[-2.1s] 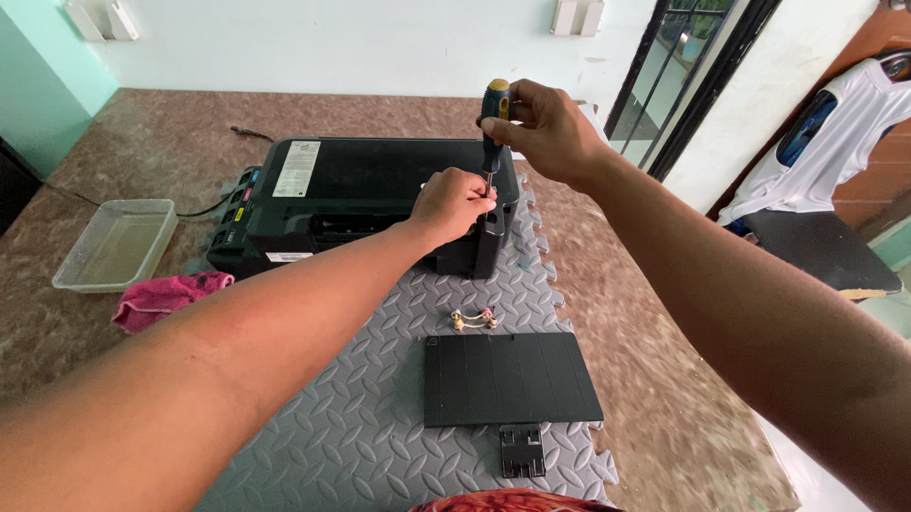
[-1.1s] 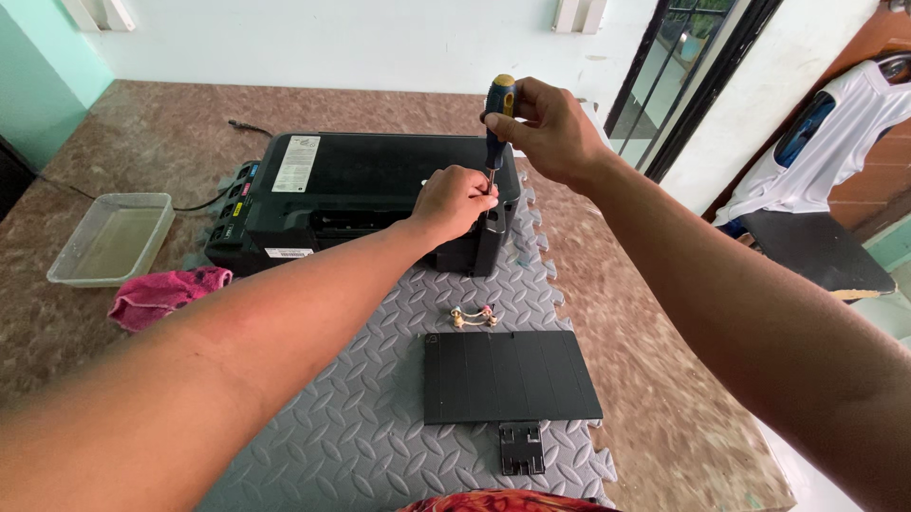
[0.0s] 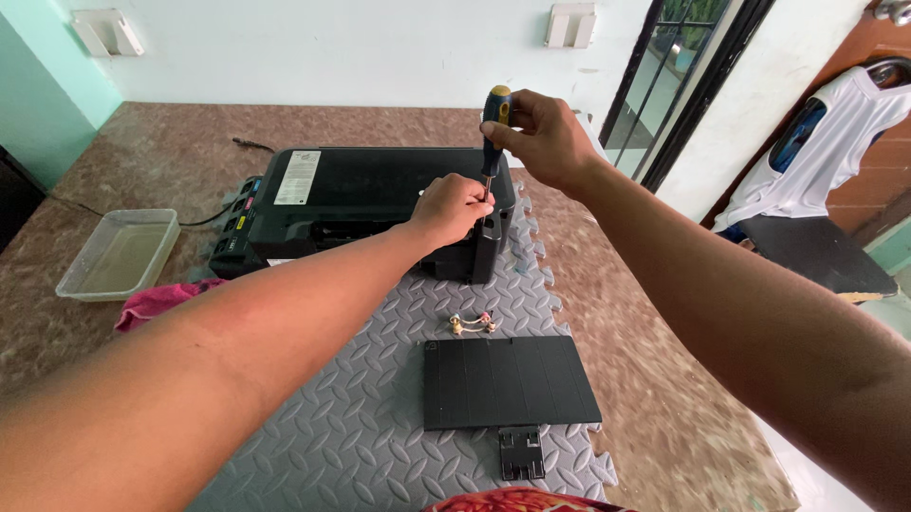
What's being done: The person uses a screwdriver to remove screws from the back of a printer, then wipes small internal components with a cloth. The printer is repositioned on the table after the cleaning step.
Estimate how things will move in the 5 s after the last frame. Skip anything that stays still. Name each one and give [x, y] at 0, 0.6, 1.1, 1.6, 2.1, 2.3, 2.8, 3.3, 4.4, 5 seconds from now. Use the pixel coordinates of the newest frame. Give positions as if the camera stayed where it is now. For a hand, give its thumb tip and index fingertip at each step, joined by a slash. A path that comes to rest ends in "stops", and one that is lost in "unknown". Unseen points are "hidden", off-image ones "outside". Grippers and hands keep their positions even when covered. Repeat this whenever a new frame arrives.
blue and yellow screwdriver: [492, 141] [498, 137] [528, 141] [518, 218] [529, 271] [572, 286] [556, 281] [525, 294] [509, 285] [509, 285]
left hand: [491, 207]/[488, 204] [490, 203]/[488, 200] [483, 192]/[481, 188] [473, 221]/[471, 212] [440, 270]/[440, 262] [426, 289]/[426, 283] [418, 298]/[420, 293] [403, 323]/[405, 314] [405, 334]/[406, 317] [385, 324]/[385, 315]
right hand: [486, 127]/[494, 121] [492, 123]/[506, 113] [536, 122]/[544, 121] [526, 226]/[534, 224] [546, 281]/[545, 280] [574, 294]/[575, 289] [542, 269]/[555, 282] [512, 286]/[535, 291] [522, 272]/[533, 272] [466, 313]/[471, 313]

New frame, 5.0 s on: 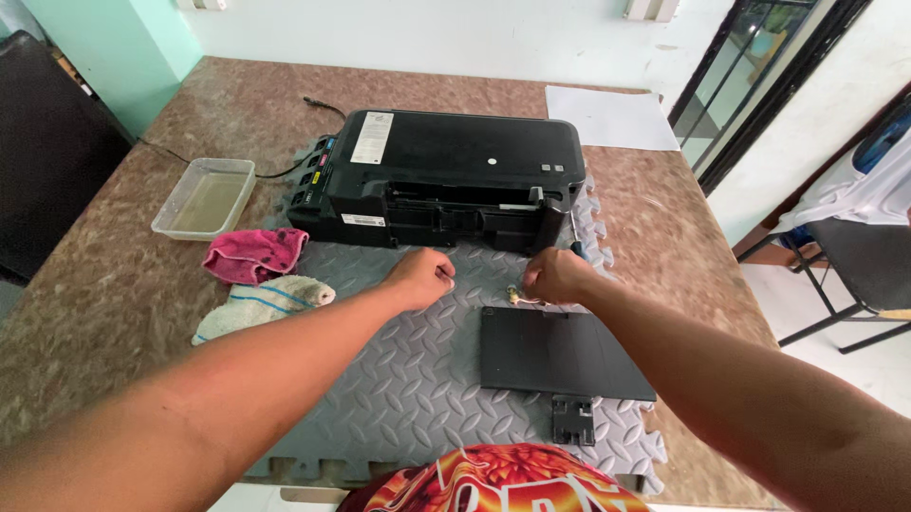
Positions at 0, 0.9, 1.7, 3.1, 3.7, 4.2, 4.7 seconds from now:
pink cloth: [255, 255] [255, 255] [255, 255] [255, 255] [296, 243] [291, 243] [254, 237]
white cloth with blue stripes: [262, 309] [262, 309] [332, 290] [298, 288] [281, 326] stops
small tethered caps with pink end: [521, 292] [450, 263] [373, 250] [342, 278] [377, 277] [413, 274] [352, 233]
left hand: [450, 284]/[450, 276] [353, 272]/[348, 264] [372, 232]/[375, 238] [319, 251]/[331, 252] [293, 251]/[305, 241] [312, 229]/[314, 228] [334, 230]/[332, 226]
right hand: [528, 283]/[532, 284] [467, 258]/[464, 261] [405, 244]/[397, 237] [370, 267]/[363, 268] [389, 260]/[392, 265] [430, 257]/[429, 265] [387, 221]/[380, 226]

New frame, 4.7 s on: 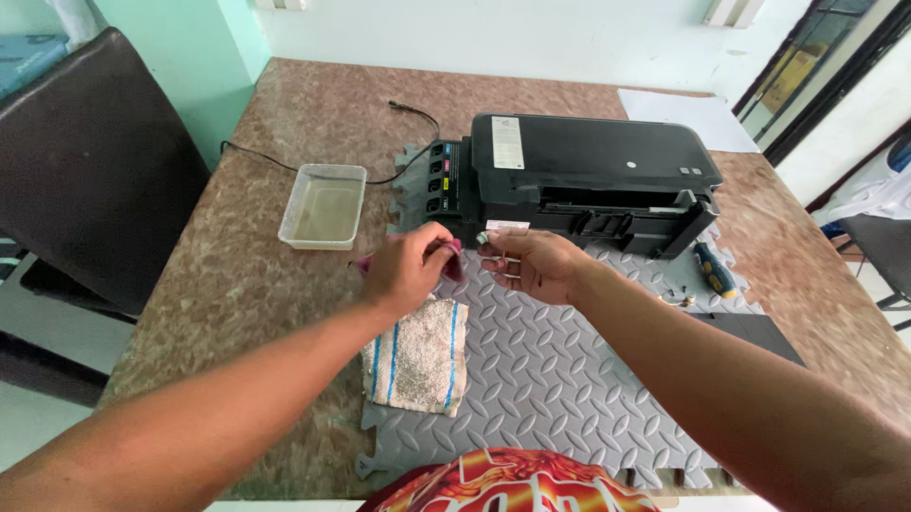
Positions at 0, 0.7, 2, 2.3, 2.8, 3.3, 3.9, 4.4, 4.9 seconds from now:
pink cloth: [427, 265] [422, 255] [415, 250] [413, 252] [416, 251] [418, 250] [415, 246] stops
small tethered caps with pink end: [494, 252] [474, 243] [480, 242] [477, 248] [473, 250] [473, 236] [470, 244] [468, 240] [467, 237]
left hand: [452, 247]/[448, 244] [459, 233]/[460, 232] [454, 233]/[454, 230] [468, 238]/[460, 223] [461, 231]/[453, 220] [451, 227]/[447, 224] [459, 233]/[464, 241] [456, 230]/[459, 234] [454, 227]/[462, 233]
right hand: [496, 235]/[487, 240] [478, 238]/[472, 239] [486, 230]/[481, 235] [480, 233]/[475, 246] [480, 233]/[473, 241] [481, 231]/[474, 227] [476, 248]/[468, 235] [474, 242]/[473, 241] [470, 241]/[466, 236]

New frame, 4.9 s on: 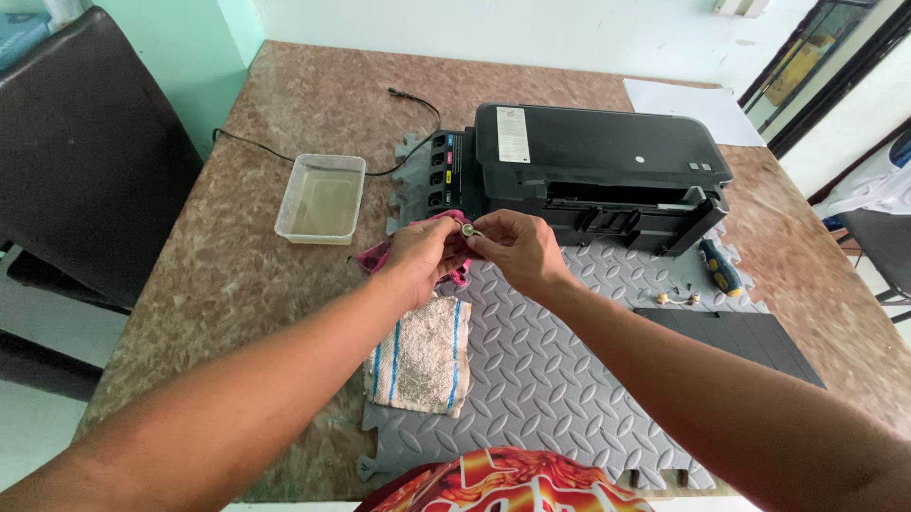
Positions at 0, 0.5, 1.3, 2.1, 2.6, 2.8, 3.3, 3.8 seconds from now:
left hand: [455, 221]/[463, 227] [449, 226]/[460, 228] [452, 223]/[454, 229] [458, 229]/[457, 233] [462, 240]/[461, 233] [462, 237]/[463, 234] [464, 240]/[463, 235] [457, 231]/[456, 228]
right hand: [473, 236]/[469, 231] [487, 231]/[487, 230] [484, 229]/[484, 242] [479, 231]/[479, 244] [477, 236]/[477, 247] [474, 238]/[473, 246] [473, 236]/[475, 244] [483, 234]/[481, 234]

